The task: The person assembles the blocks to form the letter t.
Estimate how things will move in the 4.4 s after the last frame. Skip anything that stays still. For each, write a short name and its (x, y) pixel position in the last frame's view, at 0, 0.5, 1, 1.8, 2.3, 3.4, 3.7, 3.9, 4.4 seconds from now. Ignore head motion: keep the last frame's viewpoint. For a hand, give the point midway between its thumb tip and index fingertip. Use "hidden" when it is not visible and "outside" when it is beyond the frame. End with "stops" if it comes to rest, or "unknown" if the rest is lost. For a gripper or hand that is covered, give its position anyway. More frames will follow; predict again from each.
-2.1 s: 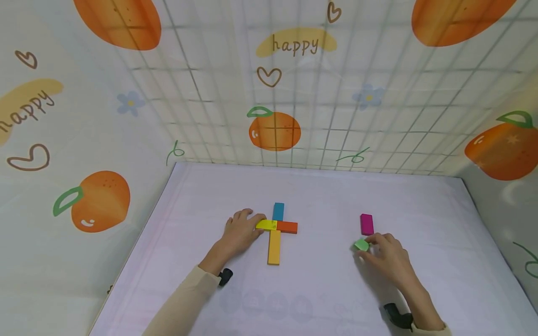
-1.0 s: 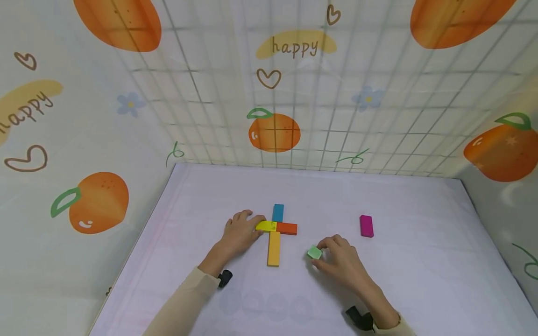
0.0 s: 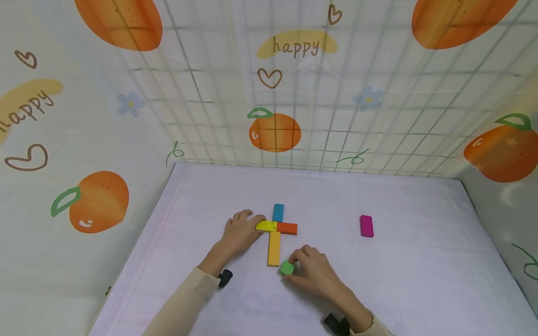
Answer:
right hand: (286, 272) (280, 277) (277, 278) (277, 277) (291, 262) (346, 226) (354, 223) (358, 222) (364, 224)

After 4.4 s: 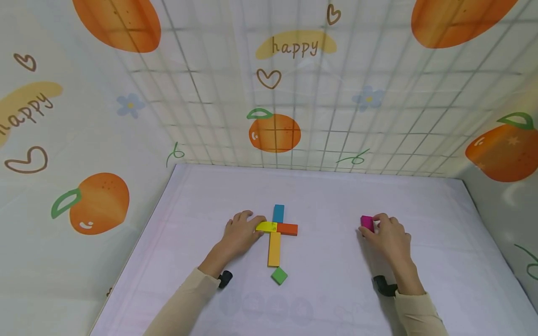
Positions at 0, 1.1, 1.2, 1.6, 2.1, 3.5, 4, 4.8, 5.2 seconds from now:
magenta rectangular block: (367, 226) (367, 224) (367, 224) (363, 224) (353, 229) (320, 254) (308, 268) (302, 279) (300, 282)
right hand: (365, 224) (367, 228) (367, 227) (362, 227) (354, 231) (319, 257) (308, 270) (300, 281) (299, 284)

